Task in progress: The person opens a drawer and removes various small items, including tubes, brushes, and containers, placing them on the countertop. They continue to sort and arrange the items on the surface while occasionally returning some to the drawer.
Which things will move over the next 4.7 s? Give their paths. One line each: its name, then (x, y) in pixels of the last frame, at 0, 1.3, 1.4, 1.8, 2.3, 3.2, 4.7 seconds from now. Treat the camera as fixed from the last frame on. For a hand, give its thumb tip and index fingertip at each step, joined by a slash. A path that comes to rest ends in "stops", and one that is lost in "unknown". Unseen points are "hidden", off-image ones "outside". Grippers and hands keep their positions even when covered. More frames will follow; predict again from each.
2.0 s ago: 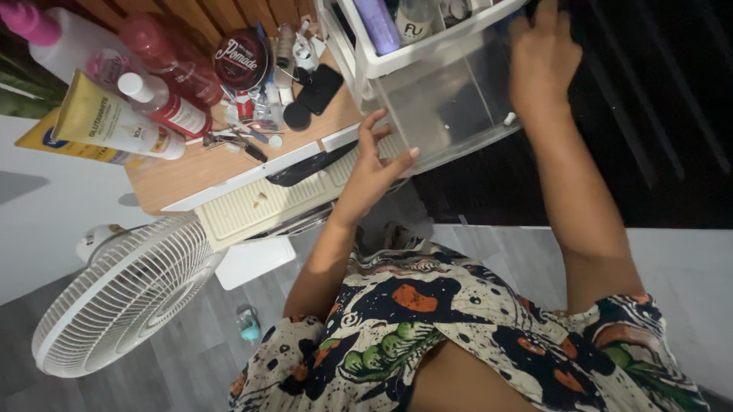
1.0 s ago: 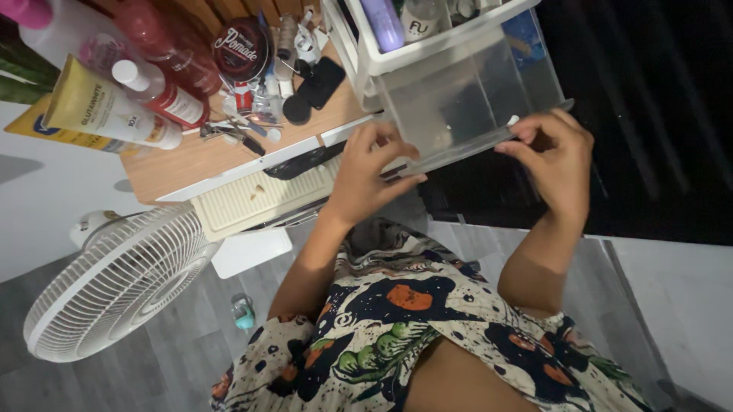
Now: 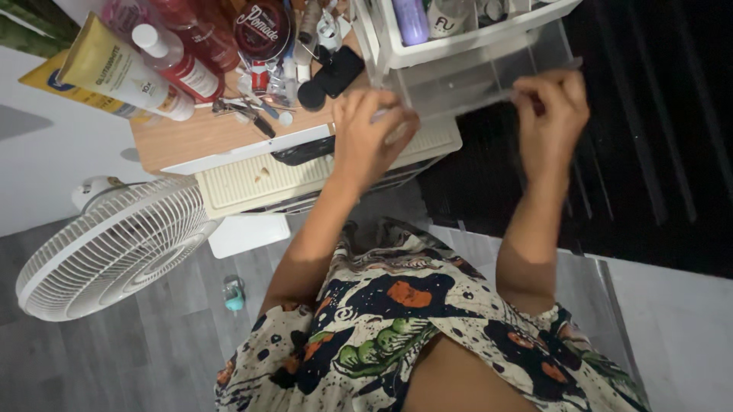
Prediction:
clear plastic drawer: (481, 66) (458, 43) (458, 43) (458, 43) (458, 43) hidden hidden
clear plastic drawer: hidden (450, 69) (451, 69) (476, 59) (474, 63) (482, 102) (473, 94)
small blue and white packet: hidden hidden hidden hidden (502, 53) (502, 53) (499, 38)
left hand: (414, 127)/(411, 117) (346, 70)/(358, 37) (336, 70)/(336, 47) (354, 92)/(346, 81) (422, 78)/(429, 61) (470, 107)/(476, 90) (495, 79)/(494, 79)
right hand: (516, 96)/(520, 86) (472, 74)/(482, 57) (485, 66)/(476, 50) (493, 87)/(485, 83) (472, 100)/(473, 92) (489, 149)/(475, 136) (496, 147)/(487, 138)

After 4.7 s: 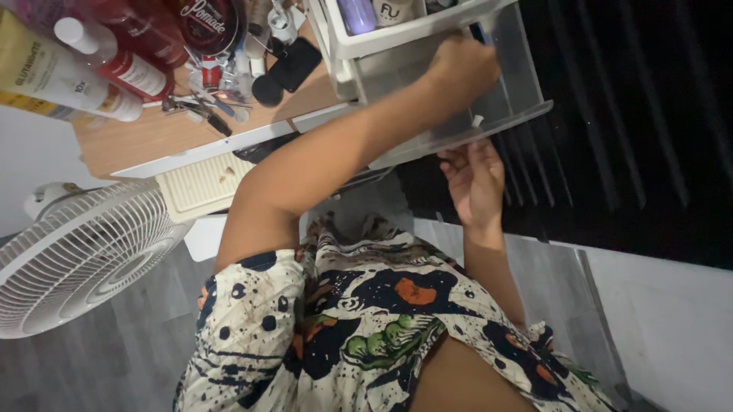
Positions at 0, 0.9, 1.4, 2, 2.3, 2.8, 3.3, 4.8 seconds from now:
clear plastic drawer: (452, 92) (447, 86) (449, 87) (456, 77) (455, 72) (426, 74) (430, 67) (489, 104)
small blue and white packet: (476, 34) (465, 30) (464, 38) (471, 33) (480, 54) (514, 128) hidden hidden
left hand: (473, 77)/(472, 77) (467, 69)/(468, 70) (446, 75)/(458, 65) (456, 70)/(463, 58) (457, 56)/(465, 37) (434, 139)/(440, 119) (378, 138)/(371, 109) (418, 86)/(453, 67)
right hand: (477, 144)/(468, 136) (476, 129)/(463, 126) (476, 129)/(465, 126) (473, 110)/(467, 106) (469, 108)/(462, 103) (456, 73)/(450, 66) (465, 79)/(458, 72) (526, 123)/(523, 103)

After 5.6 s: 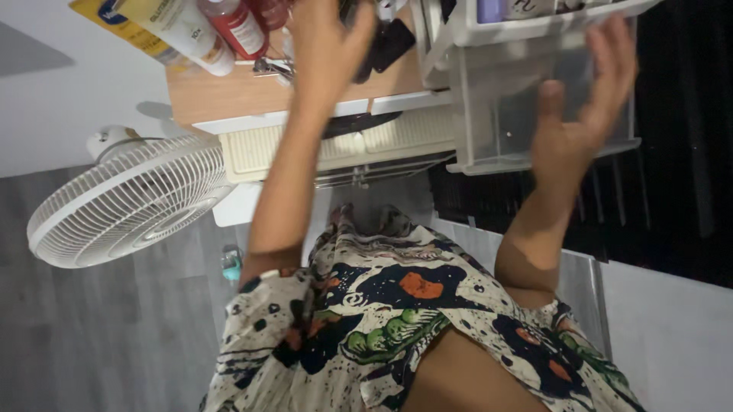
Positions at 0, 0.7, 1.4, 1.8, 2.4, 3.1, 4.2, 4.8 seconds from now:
round dark red pomade tin: outside outside (579, 66) (585, 31) (583, 31) (572, 22) stops
left hand: (358, 11)/outside (331, 23)/outside (466, 121)/(516, 90) (464, 98)/(481, 86) (467, 102)/(480, 89) (448, 103)/(465, 83) (422, 115)/(440, 93) (326, 22)/(321, 10)
right hand: (540, 90)/(578, 32) (499, 83)/(512, 60) (535, 124)/(553, 90) (530, 88)/(552, 55) (548, 85)/(554, 54) (522, 148)/(545, 121) (512, 146)/(507, 141) (502, 132)/(523, 109)

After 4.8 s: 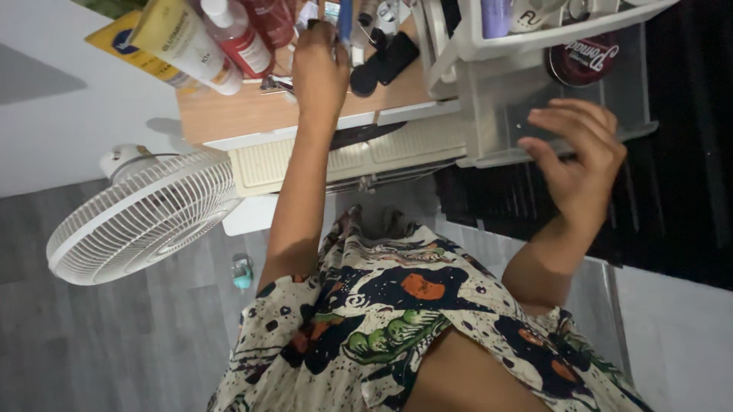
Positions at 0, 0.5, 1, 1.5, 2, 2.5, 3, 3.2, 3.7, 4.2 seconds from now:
blue tube with white cap: (345, 21) (344, 19) (334, 7) (447, 50) (546, 90) (585, 91) (560, 73) (507, 77) (485, 92) (466, 93)
left hand: (338, 40)/(334, 29) (349, 45)/(337, 26) (332, 32)/(329, 15) (406, 91)/(419, 61) (453, 127)/(469, 99) (472, 120)/(466, 82) (417, 61)/(430, 59) (398, 68)/(415, 72) (439, 91)/(419, 80) (434, 102)/(426, 97)
right hand: (516, 145)/(537, 121) (513, 138)/(529, 119) (512, 128)/(529, 113) (470, 92)/(503, 36) (533, 94)/(552, 79) (574, 95)/(598, 80) (533, 81)/(574, 63) (493, 88)/(510, 69) (452, 93)/(487, 78) (446, 96)/(478, 73)

